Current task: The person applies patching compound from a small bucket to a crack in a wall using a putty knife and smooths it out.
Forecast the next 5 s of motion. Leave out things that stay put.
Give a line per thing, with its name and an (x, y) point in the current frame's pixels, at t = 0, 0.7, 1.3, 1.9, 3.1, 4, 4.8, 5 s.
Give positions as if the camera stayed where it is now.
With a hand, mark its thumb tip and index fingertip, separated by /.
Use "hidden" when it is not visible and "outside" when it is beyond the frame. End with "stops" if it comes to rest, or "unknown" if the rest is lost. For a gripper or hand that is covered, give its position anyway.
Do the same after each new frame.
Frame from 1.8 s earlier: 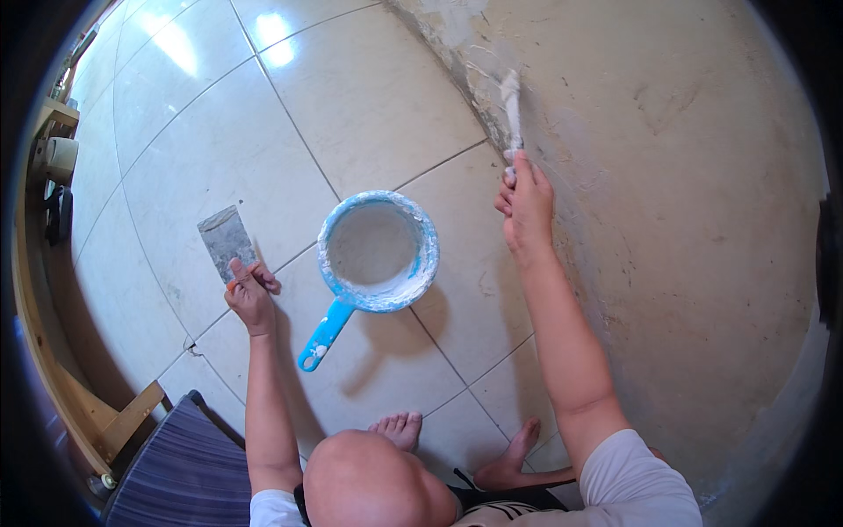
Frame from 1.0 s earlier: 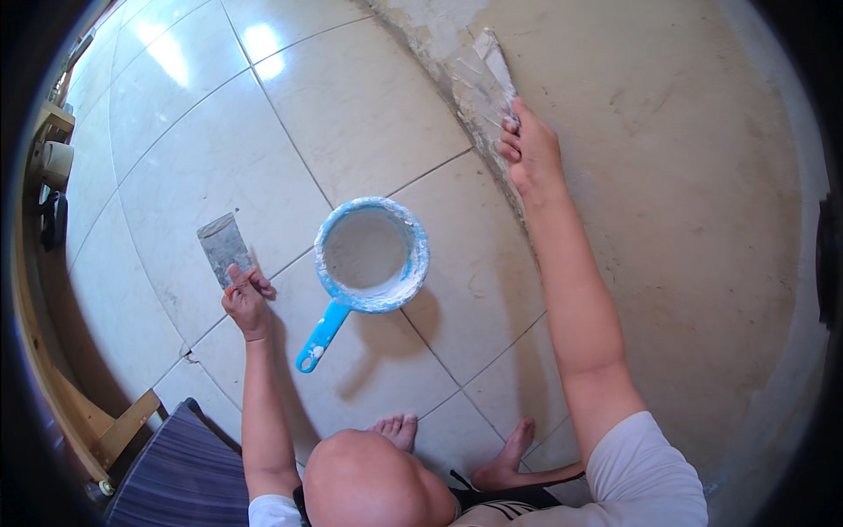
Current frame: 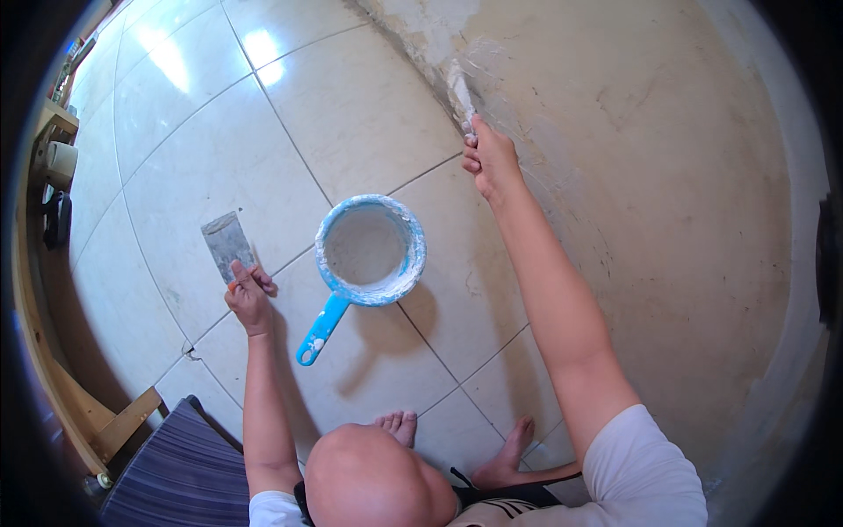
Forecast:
narrow putty knife with dark handle: (465, 109) (505, 164) (534, 197) (532, 201) (567, 205) (568, 240) (584, 309) (603, 300)
right hand: (477, 119)/(473, 132) (516, 178)/(508, 188) (540, 218)/(531, 222) (542, 218)/(533, 225) (577, 238)/(588, 230) (575, 272)/(583, 264) (601, 336)/(608, 328) (613, 328)/(623, 321)

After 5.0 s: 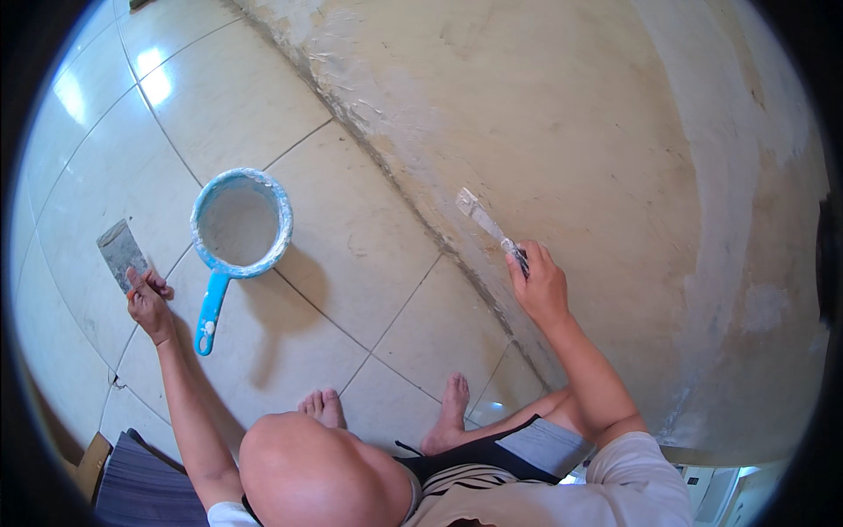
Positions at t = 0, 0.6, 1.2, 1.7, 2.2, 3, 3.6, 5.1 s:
narrow putty knife with dark handle: (497, 233) (521, 231) (498, 223) (512, 238) (471, 258) (439, 231) (456, 206) (415, 191)
wide metal scraper with orange grip: (124, 257) (128, 255) hidden (131, 97) (137, 84) (142, 72) (128, 74) (150, 33)
right hand: (514, 258)/(523, 250) (537, 263)/(546, 256) (514, 251)/(520, 245) (532, 268)/(538, 258) (487, 280)/(492, 278) (469, 251)/(467, 234) (487, 237)/(468, 212) (438, 224)/(435, 211)

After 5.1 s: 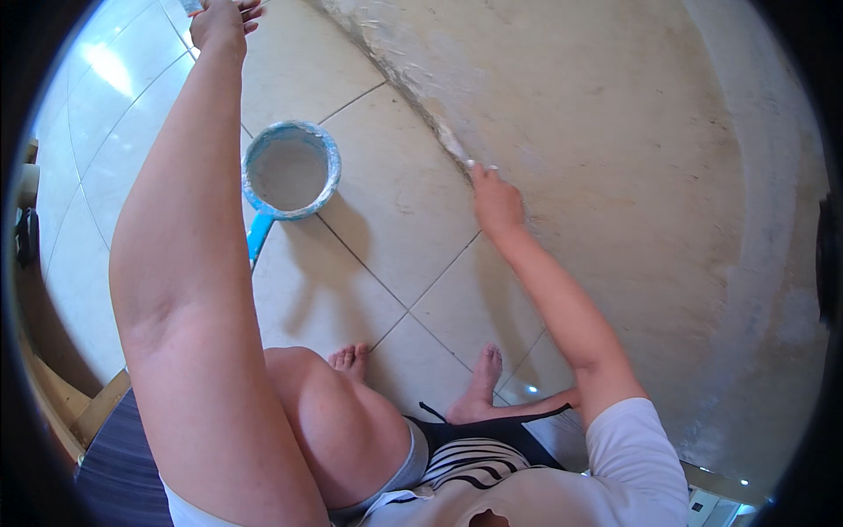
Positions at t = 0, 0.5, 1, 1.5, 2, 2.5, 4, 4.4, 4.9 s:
narrow putty knife with dark handle: (461, 155) (368, 184) (305, 185) (317, 156) stops
wide metal scraper with orange grip: (194, 7) (204, 31) (228, 78) (251, 104) (330, 3) (345, 46) (362, 15) (414, 53) outside
left hand: (207, 0)/(239, 4) outside (207, 84)/(237, 141) (238, 117)/(272, 166) (334, 21)/(329, 39) (352, 49)/(342, 48) (366, 26)/(357, 19) (420, 75)/(411, 53) (371, 4)/outside
right hand: (484, 189)/(481, 177) (408, 215)/(410, 196) (302, 194)/(318, 177) (288, 169)/(310, 134) (423, 209)/(429, 194) (515, 327)/(513, 310) (505, 354)/(505, 331) stops

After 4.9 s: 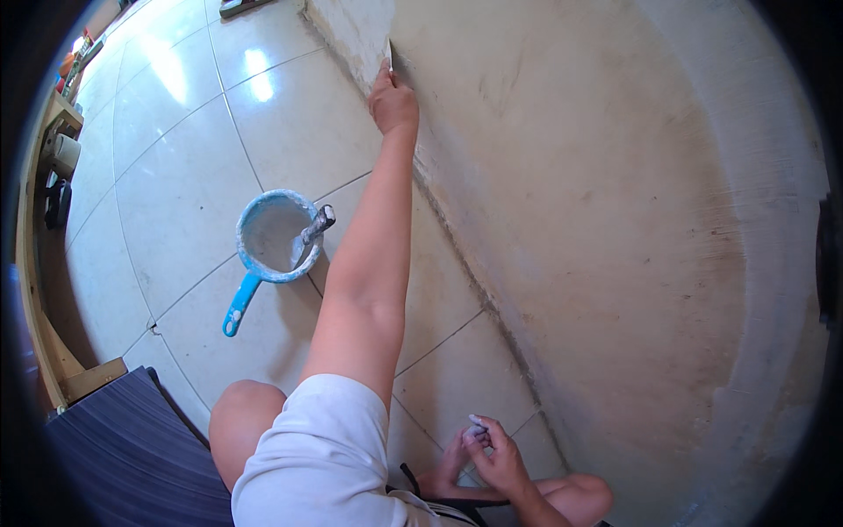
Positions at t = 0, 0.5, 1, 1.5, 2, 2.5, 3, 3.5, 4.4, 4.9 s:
wide metal scraper with orange grip: (390, 59) (401, 112) (420, 117) (379, 107) (443, 179) (390, 138) (457, 216) (416, 148) (451, 155) (476, 246)
left hand: (389, 77)/(383, 64) (411, 133)/(399, 111) (424, 142)/(417, 118) (386, 124)/(376, 108) (446, 206)/(443, 176) (398, 158)/(388, 141) (459, 243)/(454, 215) (419, 168)/(412, 153) (460, 186)/(449, 158) (475, 274)/(470, 242)
right hand: (468, 440)/(474, 420) (457, 435)/(464, 411) (458, 438)/(466, 415) (456, 439)/(464, 416) (452, 446)/(461, 421) (456, 452)/(466, 427) (453, 455)/(463, 429) (455, 459)/(467, 433) (456, 462)/(466, 436) (448, 465)/(456, 438)

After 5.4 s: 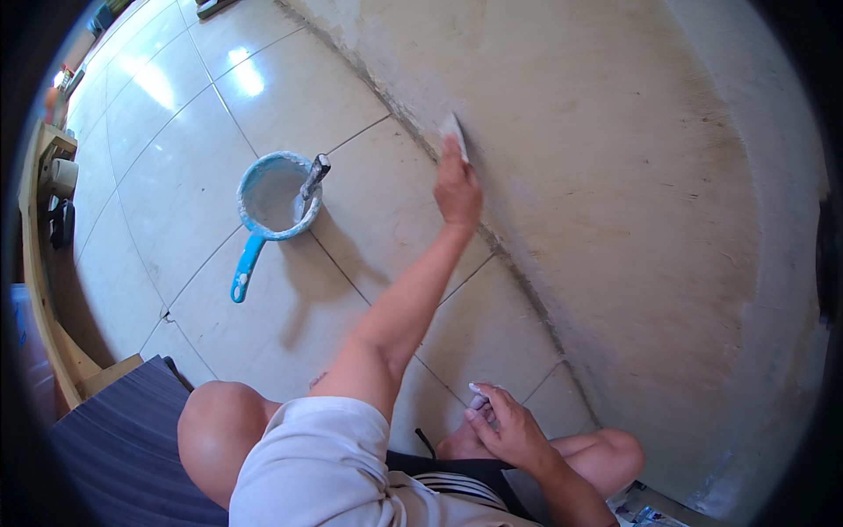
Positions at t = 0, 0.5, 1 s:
wide metal scraper with orange grip: (454, 136) (413, 133) (489, 205)
left hand: (464, 167)/(451, 137) (422, 157)/(409, 134) (493, 236)/(487, 203)
right hand: (470, 416)/(477, 388) (464, 421)/(472, 391) (468, 436)/(479, 409)

